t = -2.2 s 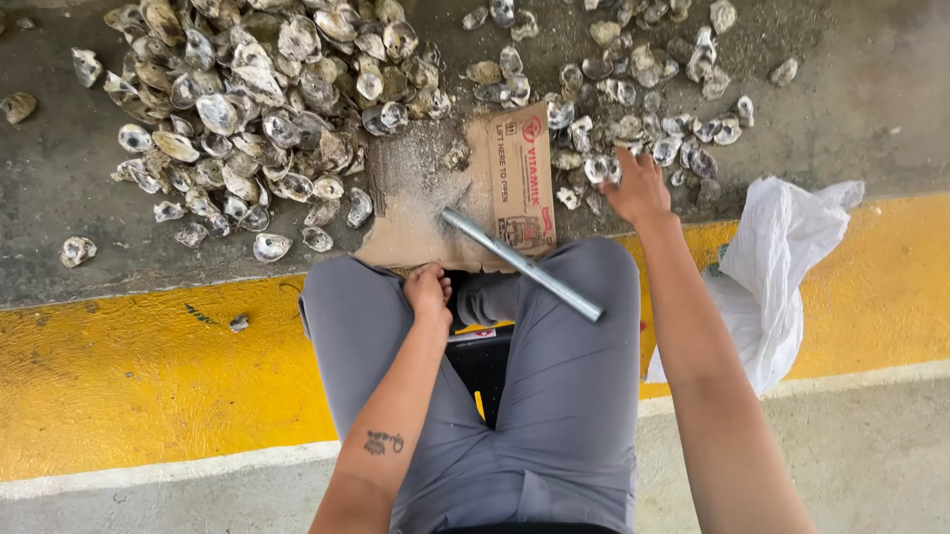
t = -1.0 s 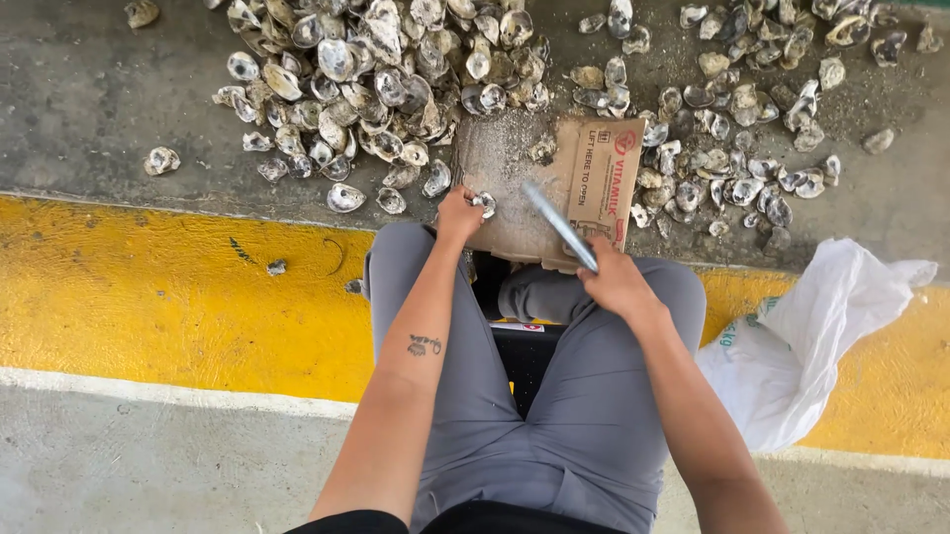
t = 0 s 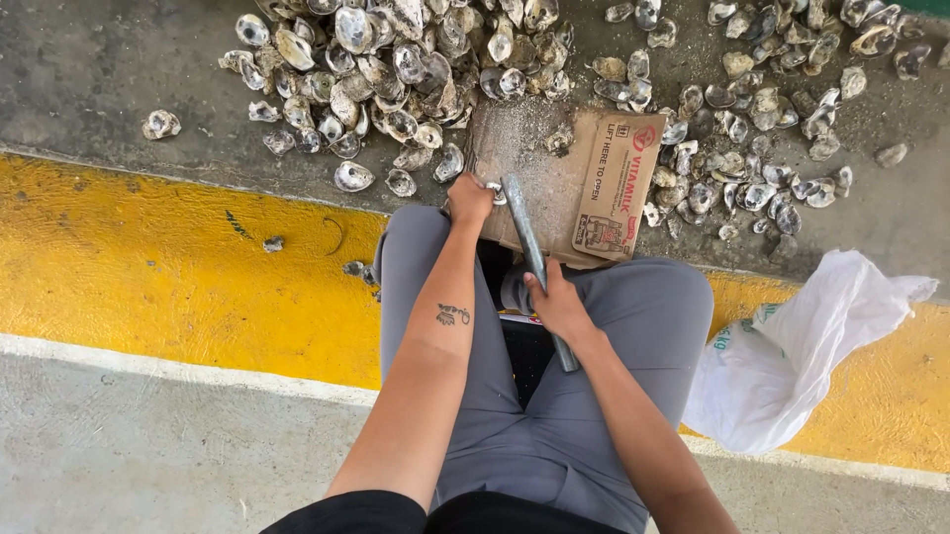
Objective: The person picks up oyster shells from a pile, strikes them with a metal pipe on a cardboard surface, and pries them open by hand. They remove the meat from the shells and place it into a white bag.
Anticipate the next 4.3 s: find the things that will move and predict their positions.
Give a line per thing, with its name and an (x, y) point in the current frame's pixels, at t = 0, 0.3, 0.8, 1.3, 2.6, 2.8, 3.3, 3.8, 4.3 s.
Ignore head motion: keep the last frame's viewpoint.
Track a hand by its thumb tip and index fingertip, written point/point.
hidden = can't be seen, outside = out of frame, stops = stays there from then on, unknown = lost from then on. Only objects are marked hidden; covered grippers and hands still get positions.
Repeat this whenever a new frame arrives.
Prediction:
metal pipe: (539, 271) (545, 254) (541, 270) (540, 253) (541, 269) (552, 255) (544, 268) (556, 264) (603, 265)
oyster shell: (496, 193) (497, 191) (498, 192) (497, 186) (494, 187) (497, 188) (496, 188) (499, 191) (427, 69)
left hand: (487, 191)/(481, 189) (487, 190)/(481, 186) (489, 193)/(481, 188) (487, 191)/(479, 185) (485, 201)/(487, 173) (490, 200)/(487, 172) (484, 201)/(487, 173) (493, 206)/(479, 171) (467, 123)/(440, 98)
right hand: (531, 272)/(545, 264) (532, 266)/(547, 257) (529, 274)/(545, 265) (528, 269)/(542, 262) (531, 268)/(537, 262) (539, 261)/(544, 257) (533, 265)/(541, 273) (549, 270)/(563, 260) (626, 288)/(635, 261)

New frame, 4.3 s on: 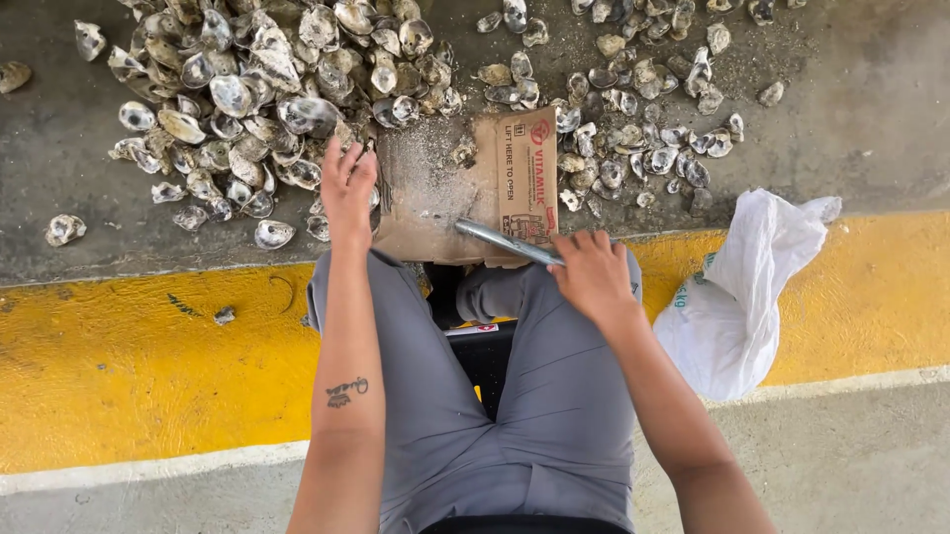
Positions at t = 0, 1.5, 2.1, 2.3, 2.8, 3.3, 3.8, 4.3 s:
metal pipe: (534, 252) (551, 251) (551, 251) (551, 251) (555, 249) (533, 216) (496, 258) (496, 257)
oyster shell: hidden (671, 151) (660, 131) (546, 195) (436, 216) (438, 203) stops
left hand: (360, 155)/(333, 139) (418, 225)/(393, 202) (424, 225)/(400, 201) (434, 219)/(413, 197) (453, 215)/(449, 211) (433, 215)/(423, 203) (437, 218)/(422, 194) (429, 215)/(428, 204)
right hand: (555, 268)/(556, 240) (665, 170)/(676, 139) (681, 131)/(676, 134) (570, 187)/(563, 182) (512, 234)/(520, 199) (516, 226)/(524, 224) (479, 256)/(491, 252) (480, 255)/(494, 247)

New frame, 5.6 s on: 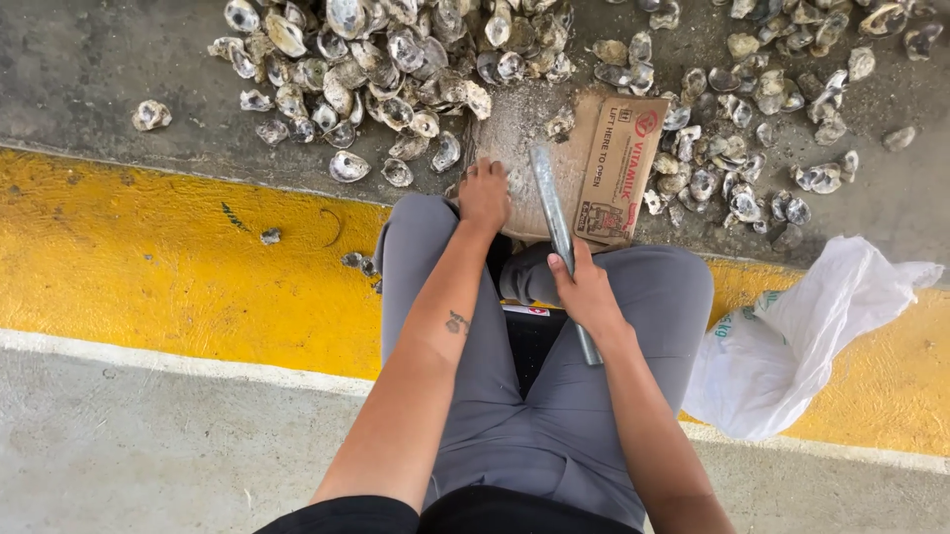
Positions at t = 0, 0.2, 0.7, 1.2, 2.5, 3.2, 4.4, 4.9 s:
metal pipe: (566, 255) (575, 243) (601, 258) (601, 258) (630, 255) (569, 261) (553, 263) (565, 251)
oyster shell: (505, 177) (499, 200) hidden hidden hidden hidden hidden hidden
oyster shell: (745, 205) (745, 205) (745, 205) (733, 213) (548, 173) (520, 184) stops
left hand: (499, 193)/(494, 172) (494, 206)/(488, 195) (512, 178)/(501, 159) (517, 195)/(513, 185) (535, 188)/(528, 174) (508, 198)/(505, 169) (514, 195)/(503, 176) (516, 193)/(503, 174)
right hand: (553, 257)/(572, 239) (574, 261)/(585, 229) (696, 222)/(706, 207) (725, 235)/(759, 215) (619, 273)/(627, 243) (552, 275)/(565, 264) (537, 284)/(556, 267) (543, 281)/(560, 265)

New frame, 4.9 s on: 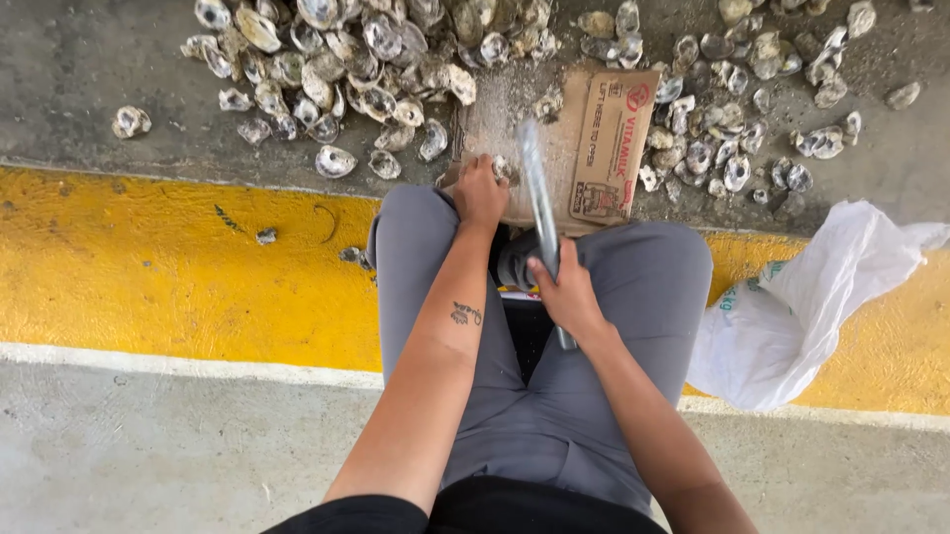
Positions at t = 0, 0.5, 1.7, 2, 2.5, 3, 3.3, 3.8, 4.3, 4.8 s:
metal pipe: (548, 237) (552, 231) (633, 224) (648, 236) (648, 236) (648, 236) (615, 236) (592, 240) (555, 249) (543, 251)
oyster shell: (500, 169) (501, 169) (491, 57) hidden hidden hidden hidden hidden hidden hidden
oyster shell: hidden hidden hidden hidden (729, 184) (613, 158) (540, 177) (506, 179) (509, 171) (504, 167)
left hand: (502, 181)/(488, 161) (501, 181)/(486, 158) (479, 91)/(451, 63) (475, 152)/(479, 159) (498, 170)/(496, 173) (585, 195)/(582, 176) (541, 191)/(529, 185) (499, 197)/(486, 156) (504, 185)/(498, 159) (509, 190)/(495, 159)
right hand: (530, 269)/(547, 251) (535, 253)/(561, 231) (618, 248)/(628, 216) (725, 196)/(737, 186) (710, 197)/(740, 188) (632, 169)/(630, 164) (590, 257)/(604, 192) (573, 241)/(582, 247) (545, 239)/(544, 251) (534, 239)/(541, 255)

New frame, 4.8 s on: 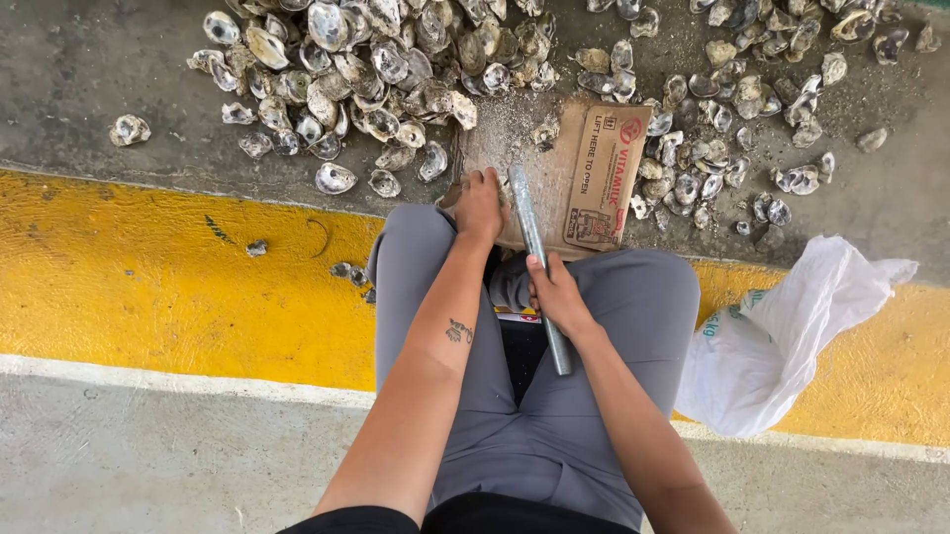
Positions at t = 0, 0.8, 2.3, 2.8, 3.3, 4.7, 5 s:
left hand: (504, 209)/(491, 178) (504, 206)/(491, 176) (493, 193)/(496, 175) (495, 205)/(474, 184) (503, 208)/(475, 182) (494, 195)/(476, 189) (494, 197)/(473, 191)
right hand: (529, 258)/(535, 274) (534, 253)/(537, 267) (550, 254)/(547, 266) (529, 263)/(534, 267) (528, 267)/(539, 264) (525, 256)/(538, 246) (529, 256)/(542, 245)

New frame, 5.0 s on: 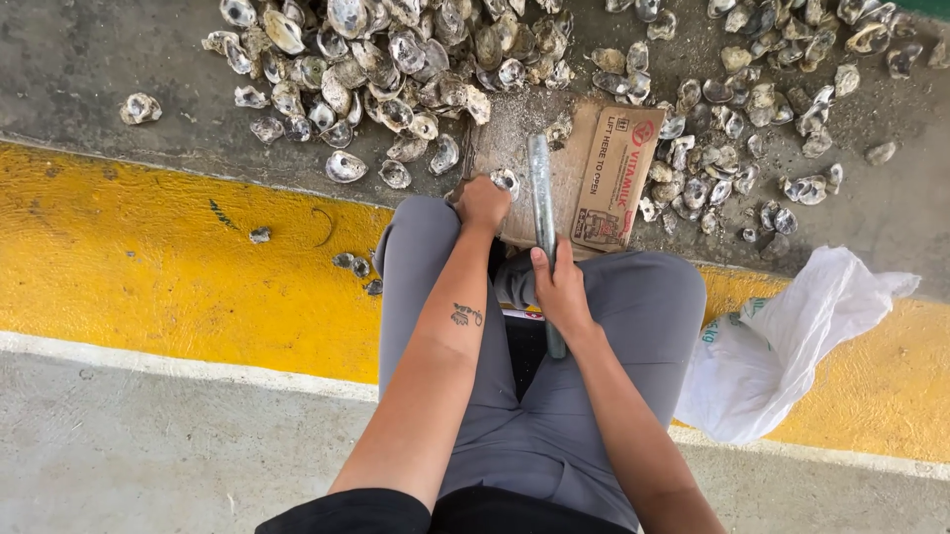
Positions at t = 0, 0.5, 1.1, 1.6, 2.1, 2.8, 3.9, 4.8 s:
metal pipe: (548, 246) (539, 262) (546, 245) (540, 262) (541, 255) (541, 258) (593, 242) (548, 247)
right hand: (535, 250)/(548, 240) (526, 257)/(540, 260) (536, 248)/(548, 236) (526, 256)/(541, 263) (529, 247)/(544, 245) (526, 249)/(537, 257) (591, 257)/(607, 237) (532, 255)/(556, 235)

